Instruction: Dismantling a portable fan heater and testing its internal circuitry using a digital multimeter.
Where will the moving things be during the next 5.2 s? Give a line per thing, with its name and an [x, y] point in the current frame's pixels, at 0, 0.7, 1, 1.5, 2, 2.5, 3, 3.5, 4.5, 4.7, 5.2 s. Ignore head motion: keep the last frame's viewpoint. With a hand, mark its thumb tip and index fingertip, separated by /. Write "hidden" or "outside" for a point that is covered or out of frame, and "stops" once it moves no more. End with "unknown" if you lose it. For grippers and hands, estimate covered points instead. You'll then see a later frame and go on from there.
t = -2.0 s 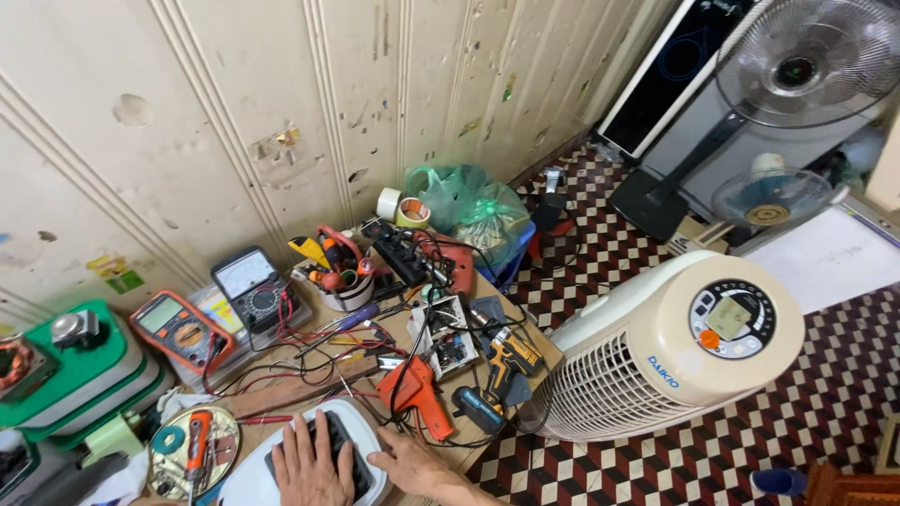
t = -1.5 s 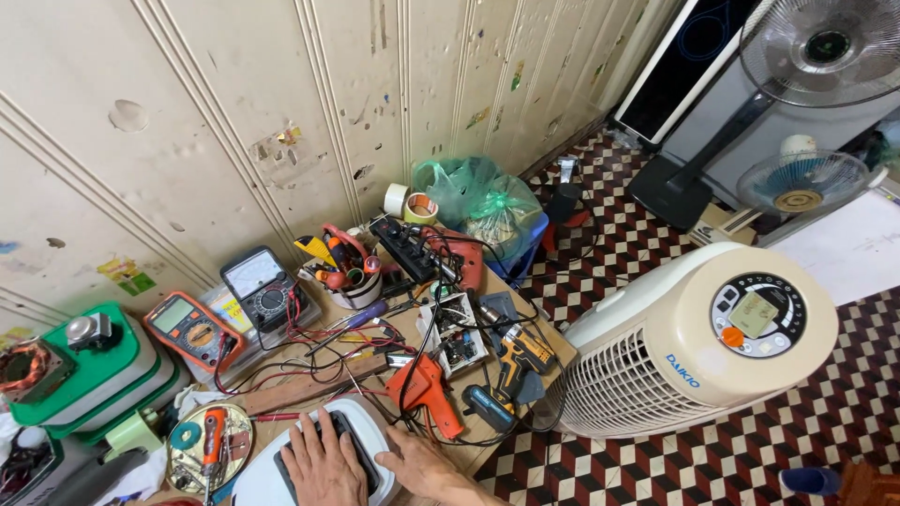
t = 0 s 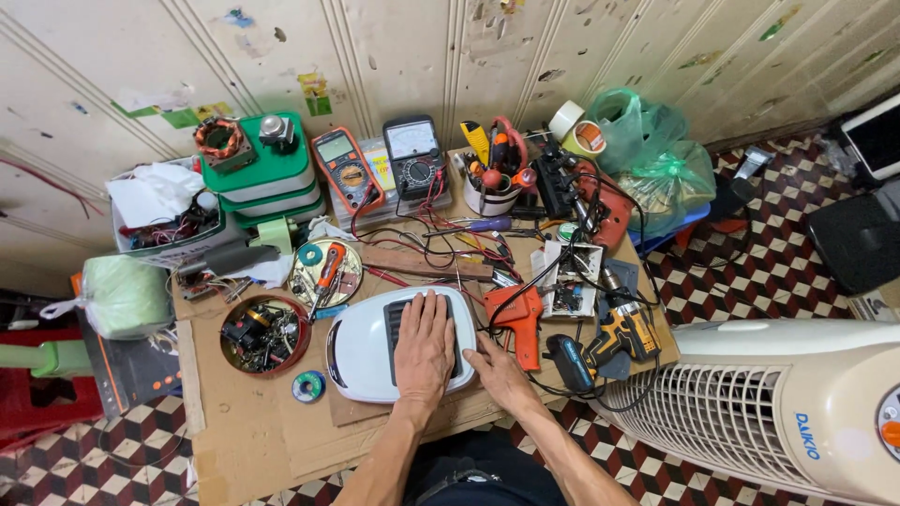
left hand: [449, 323]/[438, 297] [448, 322]/[438, 296] [449, 323]/[438, 296] [449, 322]/[438, 295] [450, 322]/[439, 296] [453, 324]/[440, 298] [452, 324]/[439, 298] [452, 325]/[439, 299] [400, 342]/[379, 316] [386, 368]/[367, 342] [390, 392]/[375, 357]
right hand: [466, 353]/[478, 333] [465, 353]/[479, 332] [465, 352]/[479, 332] [464, 350]/[476, 318] [465, 350]/[474, 318] [469, 353]/[476, 320] [469, 354]/[475, 321] [469, 353]/[476, 322] [467, 348]/[485, 315] [424, 353]/[435, 311] [391, 354]/[394, 314]

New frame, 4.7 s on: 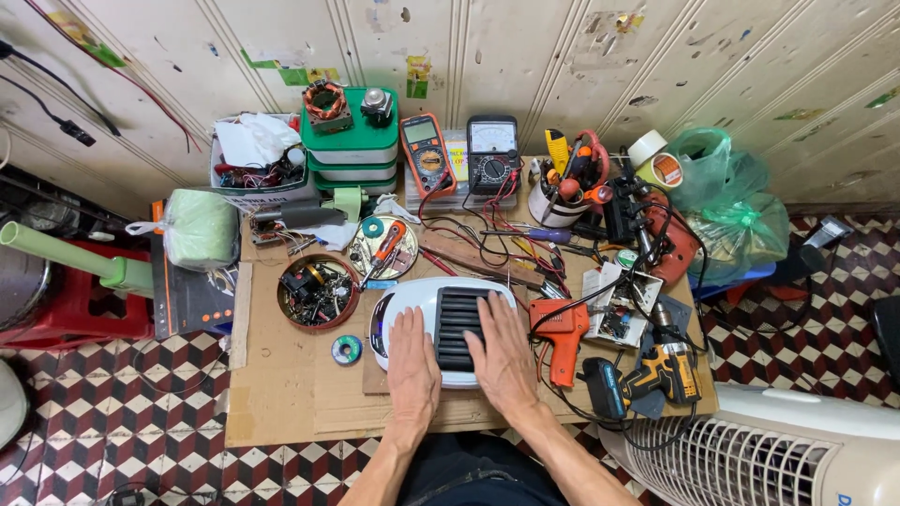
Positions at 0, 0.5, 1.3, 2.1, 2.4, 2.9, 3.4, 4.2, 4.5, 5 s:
left hand: [427, 339]/[415, 309] [424, 363]/[418, 326] [413, 381]/[413, 337] [406, 385]/[414, 338] stops
right hand: [466, 334]/[485, 297] [434, 326]/[446, 290] [442, 319]/[466, 284] [449, 310]/[482, 283] stops

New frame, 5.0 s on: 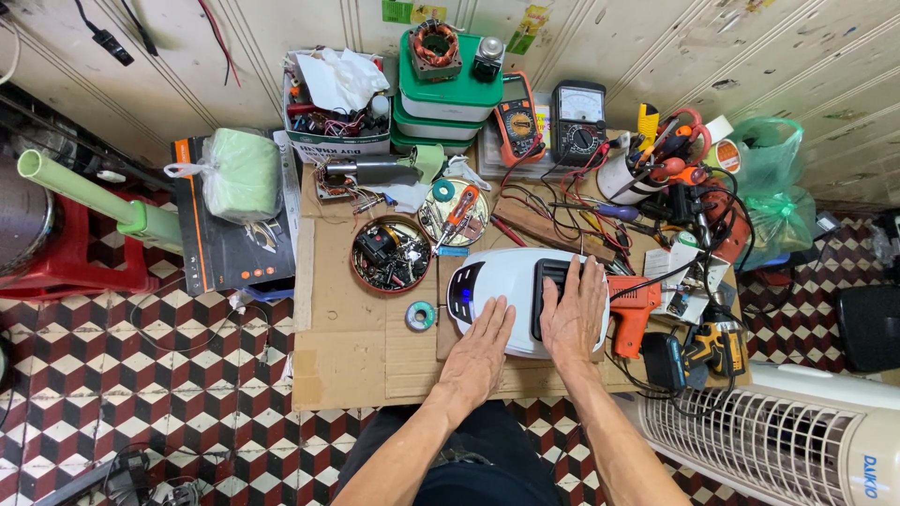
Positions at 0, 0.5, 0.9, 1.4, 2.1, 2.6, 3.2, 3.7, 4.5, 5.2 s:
left hand: [495, 359]/[508, 307] [498, 356]/[508, 306] [496, 357]/[508, 306] [585, 314]/[590, 272] [608, 311]/[609, 265] [579, 287]/[573, 240] [497, 268]/[495, 255] [425, 303]/[428, 290] [439, 358]/[440, 331] [447, 345]/[446, 317]
right hand: [548, 282]/[580, 256] [548, 281]/[579, 256] [548, 281]/[580, 256] [604, 367]/[634, 354] [600, 355]/[611, 337] [586, 358]/[598, 347] [607, 359]/[602, 348] [562, 279]/[597, 270] [557, 272]/[591, 260] [558, 273]/[593, 260]

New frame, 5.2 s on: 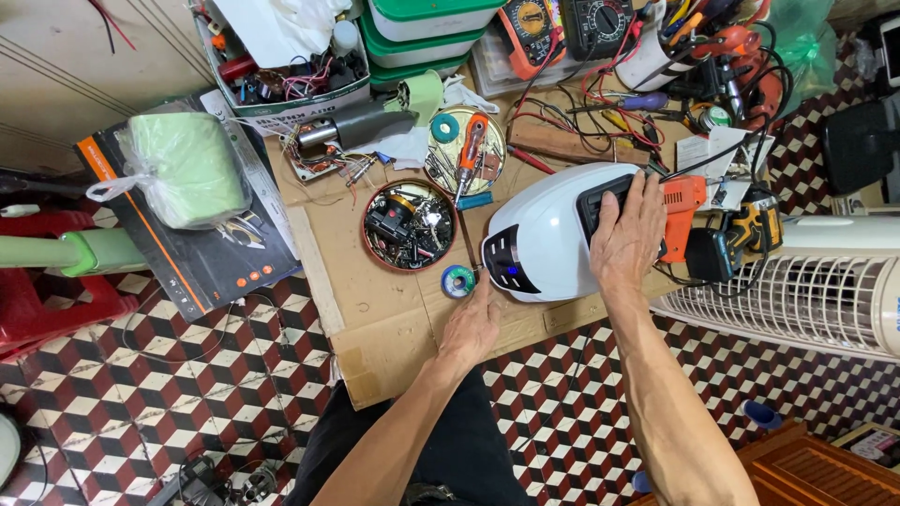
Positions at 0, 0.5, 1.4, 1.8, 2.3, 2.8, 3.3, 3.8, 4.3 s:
white portable fan heater: [562, 232] [562, 232] [560, 235] [552, 248] [551, 252] [568, 251] stops
left hand: [493, 301]/[480, 269] [493, 295]/[479, 263] [471, 276]/[483, 264] [469, 277]/[479, 281] [500, 283]/[499, 297] [511, 282]/[511, 301] [522, 278]/[516, 296] stops
right hand: [609, 197]/[644, 172] [609, 196]/[644, 171] [607, 199]/[642, 171] [611, 193]/[627, 170] [606, 197]/[620, 174] [623, 190]/[629, 172] [621, 181]/[624, 168] stops

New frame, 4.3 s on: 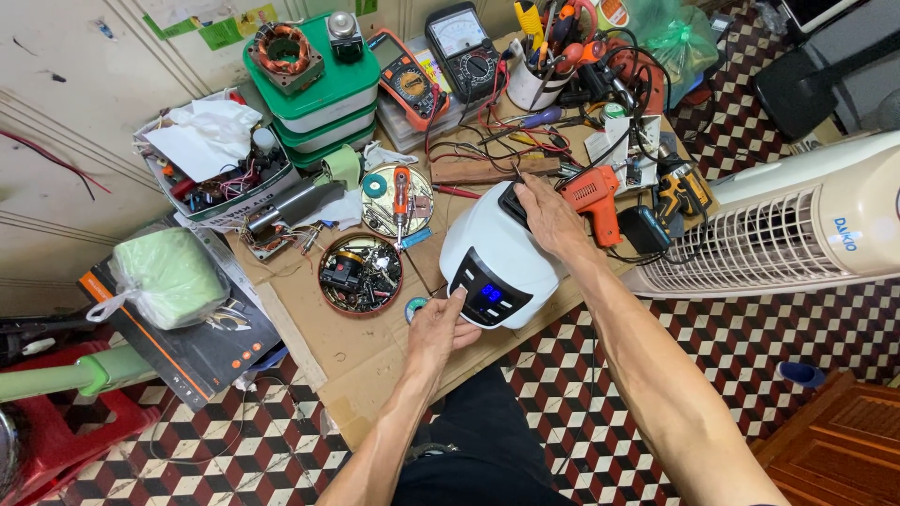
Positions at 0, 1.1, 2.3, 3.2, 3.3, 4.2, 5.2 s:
left hand: [458, 289]/[467, 307] [476, 311]/[466, 309] [462, 302]/[465, 309] [455, 297]/[461, 305] [454, 292]/[459, 300] [457, 289]/[460, 299] [451, 283]/[461, 298]
right hand: [522, 186]/[528, 174] [519, 187]/[526, 177] [519, 187]/[527, 176] [525, 183]/[535, 171] [536, 189]/[543, 178] [523, 292]/[553, 271] [523, 292]/[553, 270]

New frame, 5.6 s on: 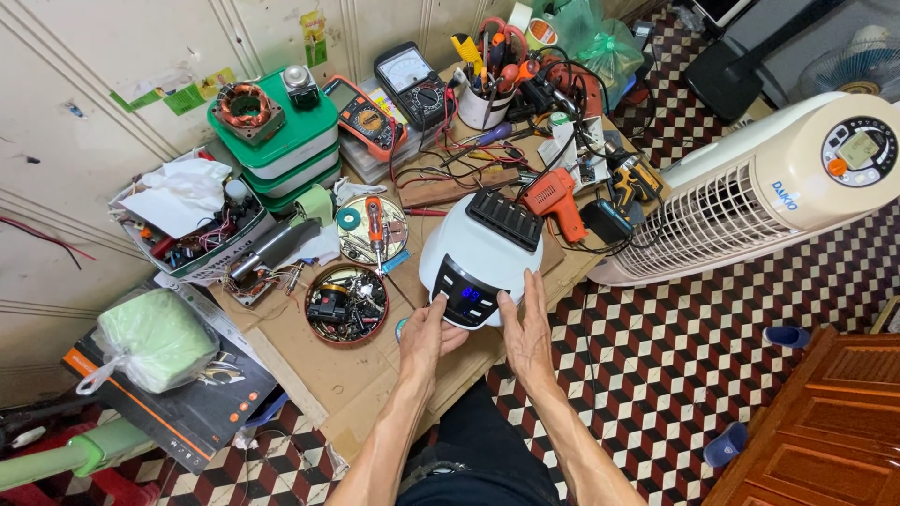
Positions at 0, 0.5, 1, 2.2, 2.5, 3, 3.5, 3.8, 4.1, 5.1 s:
left hand: [439, 296]/[450, 312] [438, 297]/[449, 312] [434, 298]/[451, 310] [431, 299]/[449, 310] [433, 308]/[448, 319] [418, 320]/[424, 323] [406, 309]/[403, 312] [409, 310]/[408, 311] [417, 308]/[402, 311] [498, 302]/[473, 262]
right hand: [505, 294]/[530, 269] [504, 293]/[530, 269] [505, 293]/[530, 269] [511, 290]/[534, 270] [530, 209]/[539, 193] [487, 221]/[489, 193] [485, 227]/[497, 194] [483, 231]/[496, 195] stops

